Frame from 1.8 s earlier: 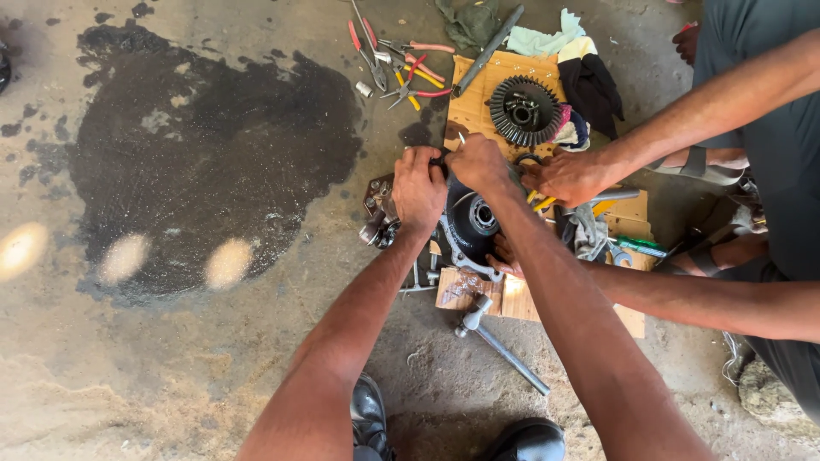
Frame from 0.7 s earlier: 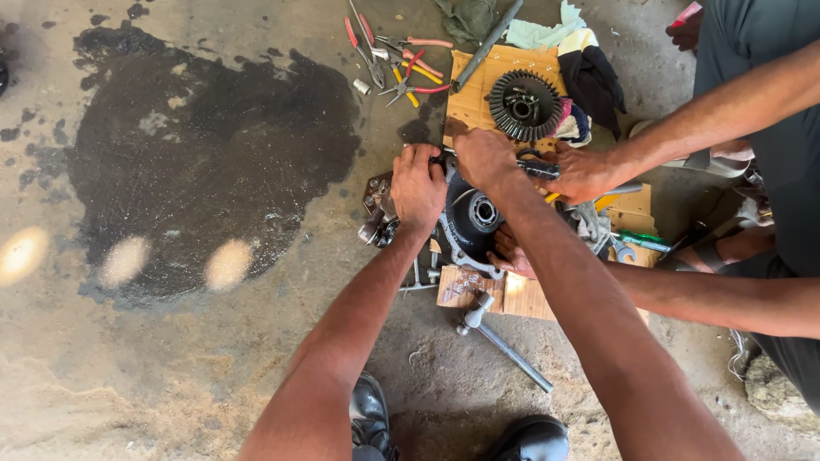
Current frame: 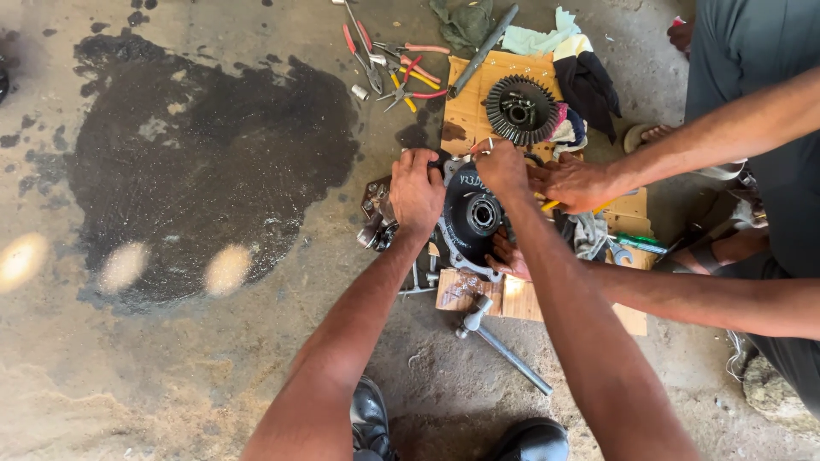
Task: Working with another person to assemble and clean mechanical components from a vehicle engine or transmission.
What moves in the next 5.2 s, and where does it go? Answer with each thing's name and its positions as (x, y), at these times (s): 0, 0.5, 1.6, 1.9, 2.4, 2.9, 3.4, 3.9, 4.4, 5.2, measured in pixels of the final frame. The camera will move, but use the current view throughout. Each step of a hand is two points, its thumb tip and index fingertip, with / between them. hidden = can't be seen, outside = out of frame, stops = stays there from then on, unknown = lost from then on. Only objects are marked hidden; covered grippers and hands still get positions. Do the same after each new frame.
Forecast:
knife with dark green handle: (502, 154) (485, 182) (482, 207) (482, 209) (482, 206) (480, 205) (477, 180) (474, 190) (499, 176) (483, 239)
right hand: (476, 157)/(472, 154) (466, 162)/(467, 154) (458, 167)/(471, 159) (461, 167)/(464, 163) (460, 167)/(465, 161) (458, 168)/(465, 160) (461, 160)/(468, 160) (456, 144)/(457, 150) (485, 120)/(491, 124) (448, 203)/(455, 205)

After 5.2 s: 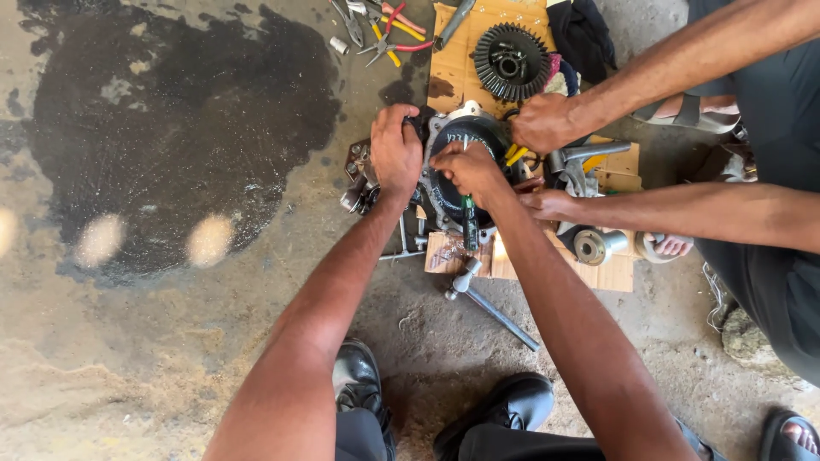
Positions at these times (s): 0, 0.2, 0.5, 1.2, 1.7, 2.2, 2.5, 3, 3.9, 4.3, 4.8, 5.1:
knife with dark green handle: (468, 199) (464, 188) (456, 150) (442, 127) (481, 195) (486, 226) (488, 228) (454, 186) (499, 156) (502, 163) (489, 176) (478, 191)
left hand: (405, 126)/(412, 111) (407, 127)/(415, 116) (407, 126)/(415, 114) (407, 127)/(415, 115) (416, 128)/(423, 121) (419, 126)/(422, 120) (421, 122)/(423, 118) (413, 122)/(417, 118) stops
right hand: (431, 161)/(438, 163) (429, 138)/(439, 151) (432, 138)/(440, 144) (424, 134)/(442, 135) (437, 153)/(445, 165) (452, 169)/(454, 179) (458, 185)/(460, 200) (441, 183)/(449, 188) (467, 193)/(441, 182) (467, 195)/(439, 182) (463, 204)/(434, 191) (456, 206)/(436, 192)

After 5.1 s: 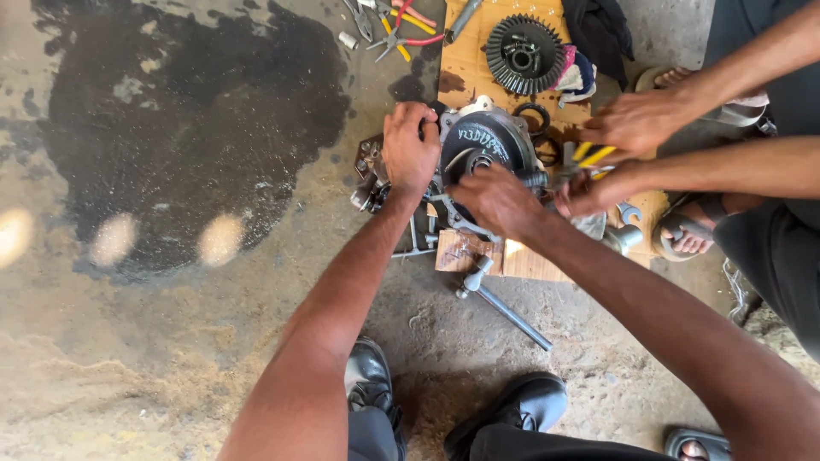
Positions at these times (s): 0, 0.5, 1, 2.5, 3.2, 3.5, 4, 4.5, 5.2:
knife with dark green handle: (493, 188) (480, 219) (530, 243) outside (556, 211) (546, 227) (563, 142) (545, 211) (535, 187)
right hand: (471, 204)/(450, 191) (444, 207)/(450, 203) (474, 211)/(484, 208) (659, 16)/(638, 1) (530, 194)/(529, 201) (523, 229)/(532, 235) (552, 146)/(551, 144) (524, 201)/(529, 212) (521, 188)/(526, 193)

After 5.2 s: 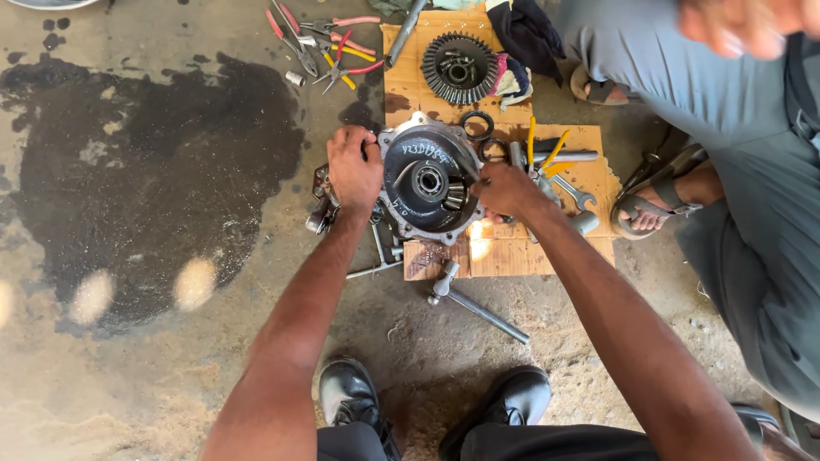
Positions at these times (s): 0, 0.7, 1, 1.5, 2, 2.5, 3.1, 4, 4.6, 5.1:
knife with dark green handle: (484, 188) (477, 139) (467, 139) (407, 146) (474, 274) (451, 253) (404, 223) (396, 208) (394, 205) (388, 207)
left hand: (370, 143)/(371, 140) (371, 142)/(373, 139) (372, 141)/(373, 136) (371, 144)/(372, 140) (372, 143)/(373, 139) (372, 142)/(374, 138) (371, 142)/(373, 135) (371, 139)/(371, 132) (368, 140)/(369, 131) (386, 135)/(367, 125)
right hand: (471, 192)/(478, 195) (466, 146)/(477, 132) (467, 148)/(472, 137) (400, 164)/(404, 168) (482, 281)/(473, 269) (425, 245)/(436, 252) (397, 223)/(405, 218) (396, 228)/(396, 204) (394, 233)/(394, 204) (391, 239)/(391, 208)

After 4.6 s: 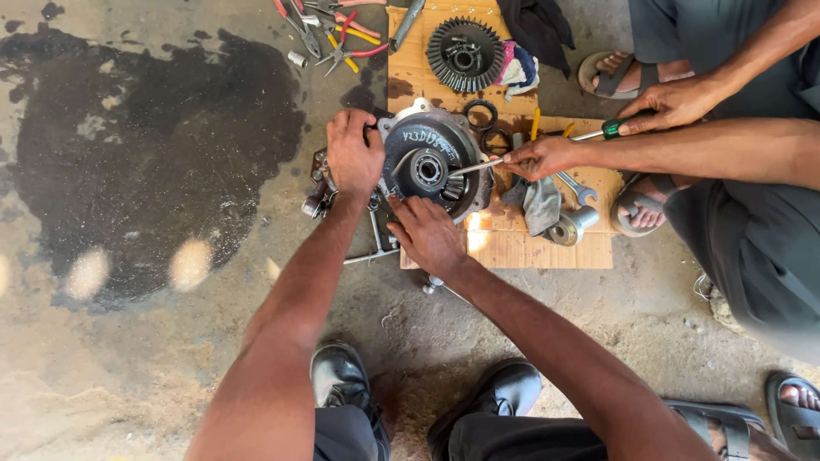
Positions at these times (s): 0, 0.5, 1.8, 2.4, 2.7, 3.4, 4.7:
left hand: (369, 130)/(370, 121) (388, 126)/(369, 115) (384, 124)/(365, 118) (396, 147)/(398, 132) (392, 154)/(383, 130) stops
right hand: (390, 226)/(391, 197) (386, 232)/(389, 201) (385, 211)/(390, 177) (394, 207)/(396, 180) (398, 206)/(401, 182) (395, 207)/(403, 186) (398, 198)/(403, 177)

